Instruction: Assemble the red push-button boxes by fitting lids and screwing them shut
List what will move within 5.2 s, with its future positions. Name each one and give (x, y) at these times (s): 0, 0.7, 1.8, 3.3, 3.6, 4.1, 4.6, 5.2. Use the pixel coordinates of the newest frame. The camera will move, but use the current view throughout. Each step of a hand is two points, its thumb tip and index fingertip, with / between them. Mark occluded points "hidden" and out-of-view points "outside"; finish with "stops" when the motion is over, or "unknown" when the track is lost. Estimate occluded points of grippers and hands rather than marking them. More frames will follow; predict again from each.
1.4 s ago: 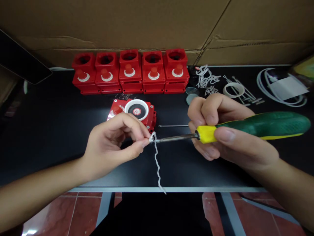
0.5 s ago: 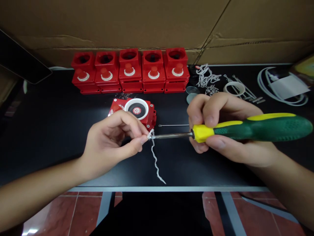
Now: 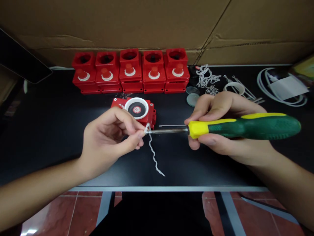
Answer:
green and yellow screwdriver: (223, 128) (224, 133) (229, 136) (217, 135) (216, 130) (205, 114) (198, 124) (199, 122)
white string: (153, 151) (153, 152) (152, 150) (150, 147) (151, 148) (149, 144) stops
small silver screw: (148, 132) (149, 138) (149, 137) (146, 131) (148, 133) (145, 125) (147, 129) (162, 129)
left hand: (156, 134)/(133, 138) (150, 143)/(139, 139) (154, 141)/(142, 143) (146, 133)/(145, 137) (148, 137)/(146, 139) (146, 129)/(143, 132) (145, 131)/(146, 133) (141, 126)/(144, 97)
right hand: (189, 142)/(206, 129) (185, 148)/(215, 135) (194, 156)/(218, 136) (189, 157)/(212, 138) (182, 143)/(201, 132) (199, 122)/(205, 108) (193, 130)/(185, 128) (195, 129)/(194, 129)

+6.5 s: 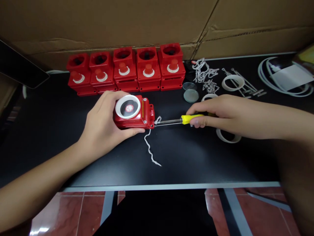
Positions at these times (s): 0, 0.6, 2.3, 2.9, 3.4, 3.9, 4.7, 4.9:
left hand: (145, 126)/(134, 100) (148, 128)/(132, 100) (149, 131)/(133, 100) (150, 129)/(138, 102) (147, 126)/(130, 97) stops
right hand: (185, 124)/(191, 129) (189, 125)/(196, 119) unknown

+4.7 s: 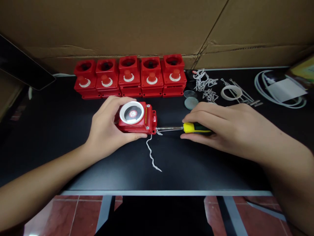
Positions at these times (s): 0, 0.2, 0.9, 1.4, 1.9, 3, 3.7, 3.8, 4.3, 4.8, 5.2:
right hand: (185, 131)/(187, 126) (189, 125)/(189, 126) (187, 129)/(187, 125) (185, 128)/(189, 124) (190, 126)/(189, 125) (187, 128)/(192, 129) (190, 127)/(190, 128) (189, 128)/(192, 129) (184, 132)/(188, 128) (186, 129)/(190, 129) (182, 134)/(183, 128)

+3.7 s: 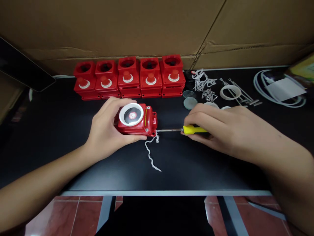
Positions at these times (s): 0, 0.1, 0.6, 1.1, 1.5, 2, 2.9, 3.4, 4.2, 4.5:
green and yellow screwdriver: (191, 130) (191, 130) (189, 128) (189, 130) (189, 130) (187, 128) (184, 120) stops
white string: (147, 147) (147, 147) (147, 147) (147, 147) (147, 147) (147, 147) (149, 142) (148, 141) (149, 138) (151, 136)
left hand: (151, 137)/(137, 107) (150, 136)/(137, 107) (150, 135)/(137, 105) (151, 135)/(137, 107) (150, 135)/(138, 106) (149, 134)/(134, 103) (150, 171)/(158, 170) (153, 170)/(156, 168) (150, 160)/(155, 168) (145, 157)/(160, 164)
right hand: (188, 127)/(188, 128) (188, 128)/(190, 129) (183, 132)/(187, 128) (185, 129)/(189, 129) (181, 134)/(182, 128) (181, 129)/(184, 126) (177, 121)/(178, 120) (244, 88)/(242, 91) (225, 93)/(231, 92) (228, 93)/(228, 93)

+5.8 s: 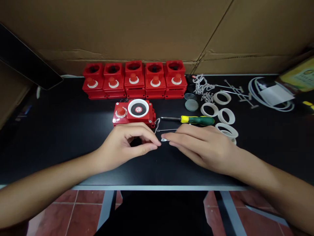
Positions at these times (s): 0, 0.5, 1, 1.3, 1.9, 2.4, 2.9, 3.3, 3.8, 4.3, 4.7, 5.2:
white string: (156, 129) (157, 127) (157, 127) (157, 128) (156, 132) (157, 131) (160, 141) (159, 146) (161, 143) (159, 138) (159, 137) (159, 139)
small T-shaped metal hammer: (165, 140) (163, 146) (162, 147) (161, 147) (161, 153) (163, 141) stops
left hand: (156, 146)/(160, 148) (157, 150)/(156, 144) (158, 151)/(156, 142) (157, 151)/(162, 147) (161, 155)/(155, 158) (154, 152)/(152, 160) (163, 168)/(158, 174) (164, 172)/(167, 146) (160, 158)/(164, 163) (158, 158)/(166, 162) (159, 157)/(162, 160) (158, 160)/(159, 161)
right hand: (175, 141)/(165, 139) (169, 148)/(161, 145) (169, 148)/(163, 147) (171, 148)/(164, 146) (173, 153)/(166, 152) (174, 139)/(175, 147) (160, 149)/(158, 140) (160, 163)/(159, 162) (169, 140)/(162, 141) (162, 147)/(165, 150) (166, 151)/(155, 145) (166, 154)/(163, 155)

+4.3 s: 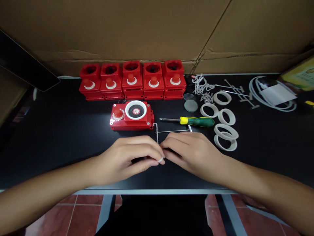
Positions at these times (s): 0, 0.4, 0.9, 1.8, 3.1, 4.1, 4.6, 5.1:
white string: (158, 140) (158, 139) (157, 142) (158, 145) (161, 157) (162, 155) (162, 153) (158, 152)
left hand: (156, 162)/(164, 167) (157, 160)/(160, 163) (156, 163)/(157, 165) (155, 157)/(161, 162) (153, 156)/(159, 161) (154, 160)/(156, 165) (153, 159)/(159, 165) (152, 159)/(162, 161)
right hand: (160, 150)/(163, 153) (165, 155)/(153, 149) (164, 158)/(161, 159) (170, 151)/(163, 156) (178, 153)/(176, 164) (168, 145)/(179, 152) (163, 145)/(166, 145) (161, 156)/(157, 158)

